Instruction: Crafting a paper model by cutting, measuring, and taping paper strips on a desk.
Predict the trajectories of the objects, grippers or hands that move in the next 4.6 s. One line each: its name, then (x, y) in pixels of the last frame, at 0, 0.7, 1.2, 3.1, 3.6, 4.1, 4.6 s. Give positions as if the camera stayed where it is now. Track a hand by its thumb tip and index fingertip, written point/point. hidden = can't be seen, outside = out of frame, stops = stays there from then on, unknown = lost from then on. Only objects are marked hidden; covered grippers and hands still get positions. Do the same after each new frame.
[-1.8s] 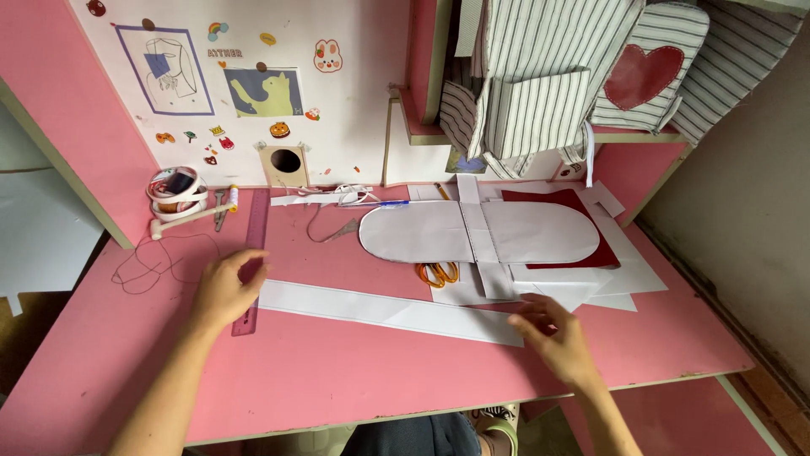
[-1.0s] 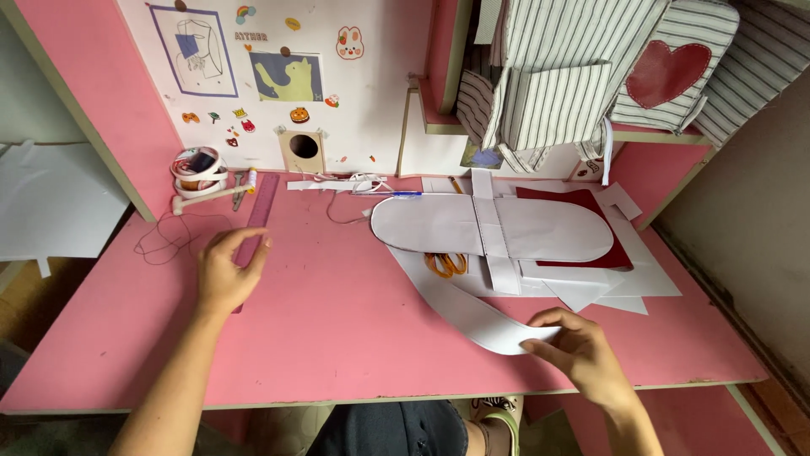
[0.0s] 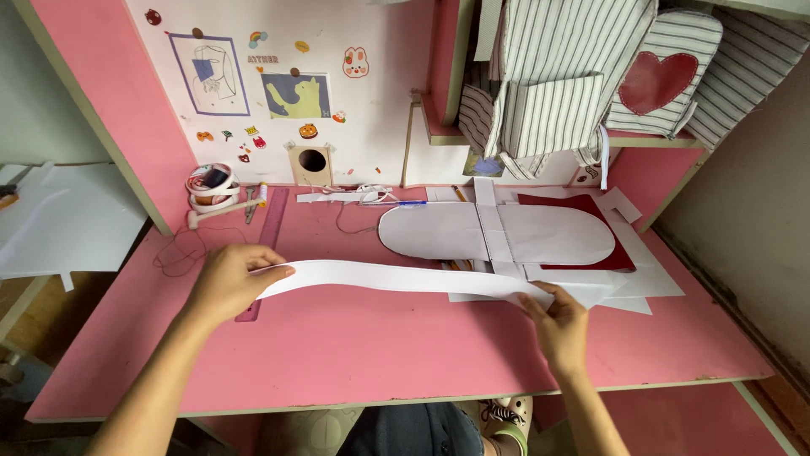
long white paper strip: (399, 279) (394, 260) (388, 265) (401, 255) (401, 255) (428, 252) (379, 213)
left hand: (290, 270)/(288, 268) (371, 370)/(380, 332) (359, 367)/(370, 330) unknown
right hand: (520, 295)/(525, 285) (418, 380)/(424, 326) (442, 366)/(435, 314) (419, 370)/(453, 326) unknown

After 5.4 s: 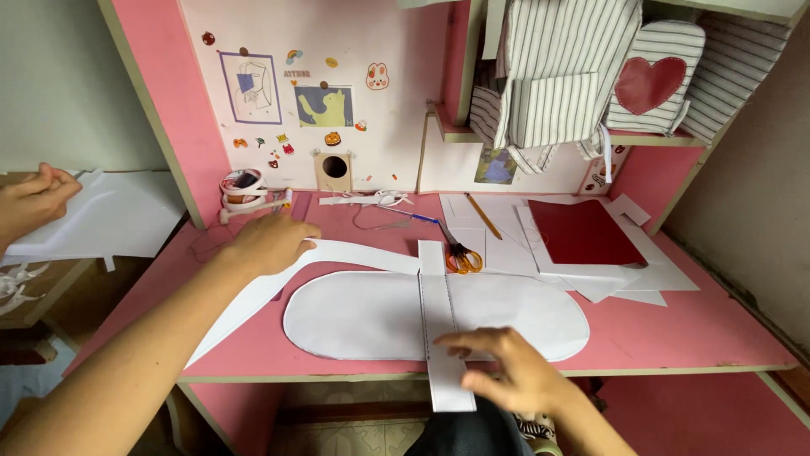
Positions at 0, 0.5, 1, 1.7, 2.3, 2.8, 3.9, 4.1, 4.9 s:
long white paper strip: (308, 252) (303, 256) (294, 268) (293, 285) (299, 289) (290, 287) stops
left hand: (313, 242)/(308, 250) (308, 252)/(313, 250) (277, 275)/(300, 255) (308, 366)/(299, 357) (337, 352)/(326, 346) (331, 349)/(315, 344) (322, 349)/(304, 342) (332, 351)/(315, 341) (341, 344)/(320, 341)
right hand: (455, 374)/(439, 341) (394, 262)/(396, 236) (399, 261)/(399, 262) (393, 263)/(410, 273) (394, 267)/(401, 275) (387, 260)/(388, 268) (384, 261)/(384, 262) (385, 261)/(394, 269) (385, 262)/(392, 270)

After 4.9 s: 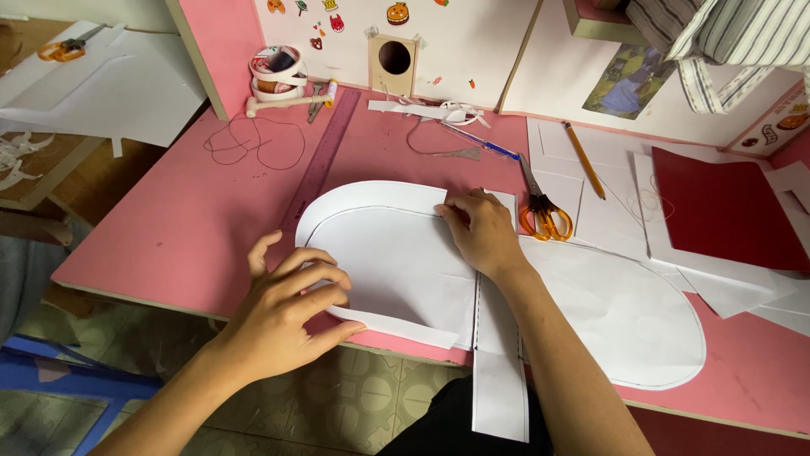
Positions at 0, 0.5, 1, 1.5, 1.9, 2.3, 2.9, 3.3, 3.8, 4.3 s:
long white paper strip: (308, 222) (310, 224) (300, 226) (277, 229) (284, 227) (304, 225) (306, 221) (306, 222) (304, 224) (291, 209)
left hand: (364, 319)/(336, 310) (365, 324)/(329, 312) (345, 319)/(305, 298) (343, 312)/(301, 293) (320, 314)/(295, 298) (339, 329)/(309, 307) (358, 318)/(323, 297) (352, 319)/(322, 299) (355, 318)/(319, 300) (306, 276)/(299, 270)

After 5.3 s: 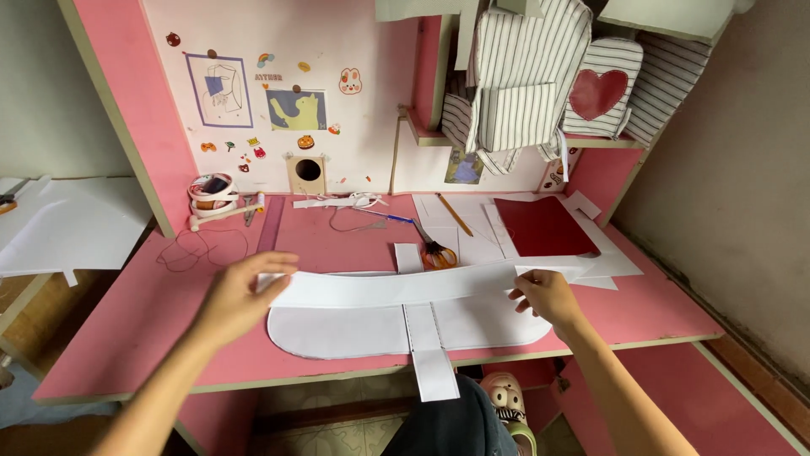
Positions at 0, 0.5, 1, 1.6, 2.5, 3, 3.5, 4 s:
long white paper strip: (399, 289) (402, 288) (381, 285) (395, 282) (389, 283) (388, 282) (436, 237) (467, 196)
oval paper cutout with cross strip: (420, 317) (420, 317) (420, 317) (420, 317) (420, 317) (419, 322) (478, 260) (504, 232)
dark red sheet with mottled back: (543, 227) (543, 227) (543, 227) (543, 227) (615, 198) (707, 318) (698, 306) (596, 290)
left hand: (297, 290)/(306, 263) outside outside/(614, 446) (373, 298)/(368, 281) (370, 298)/(355, 263) (362, 290)/(359, 283) (429, 243)/(427, 240) (460, 198)/(462, 194)
right hand: (517, 283)/(514, 286) (519, 293)/(527, 305) (510, 288)/(510, 297) (591, 263)/(583, 232) (693, 179)/(679, 184) (738, 230)/(704, 224) (754, 262)/(734, 250) (649, 283)/(654, 274)

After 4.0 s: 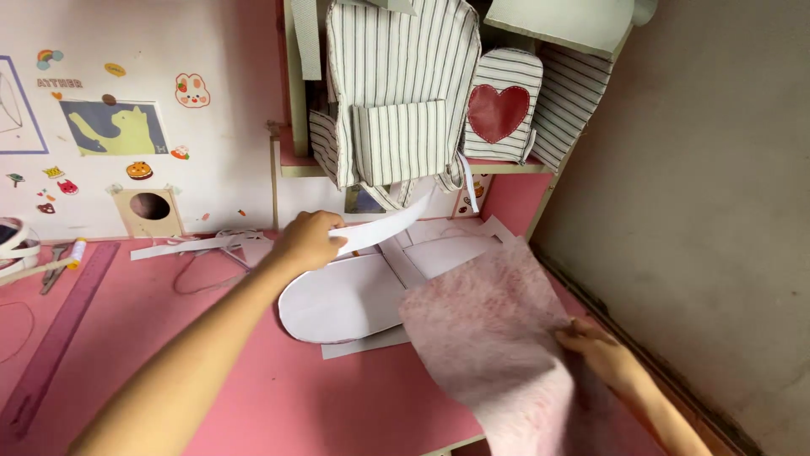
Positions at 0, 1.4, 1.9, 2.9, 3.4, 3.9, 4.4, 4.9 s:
long white paper strip: (348, 238) (133, 443) (138, 378) (161, 382) (161, 374) (154, 378) (155, 379) (164, 374)
dark red sheet with mottled back: (506, 342) (206, 434) outside stops
left hand: (339, 242)/(343, 235) outside/(143, 371) (148, 410)/(136, 363) (164, 398)/(188, 346) (176, 390)/(180, 351) stops
right hand: (560, 336)/(565, 320) (290, 371)/(286, 373) outside (226, 374)/(217, 338) (237, 350)/(225, 339) (200, 380)/(217, 345) (208, 370)/(215, 343) (232, 362)/(225, 339)

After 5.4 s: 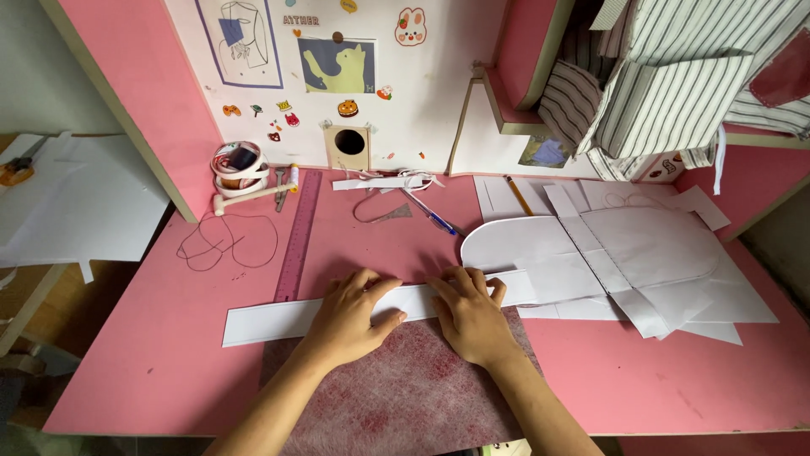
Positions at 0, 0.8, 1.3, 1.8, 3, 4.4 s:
long white paper strip: (386, 304) (386, 308) (375, 307) (380, 305) (376, 338) (379, 326)
white tape roll: (237, 158) (237, 158) (237, 158) (237, 158) (237, 158) (348, 170)
left hand: (401, 317)/(403, 283) (385, 320)/(390, 286) (305, 314)/(312, 291) (309, 298)/(314, 281) (305, 351)/(320, 322) (337, 169)/(326, 191)
right hand: (435, 305)/(429, 284) (422, 316)/(430, 285) (429, 324)/(437, 287) (453, 314)/(444, 293) (462, 370)/(461, 334) (443, 236)/(444, 220)

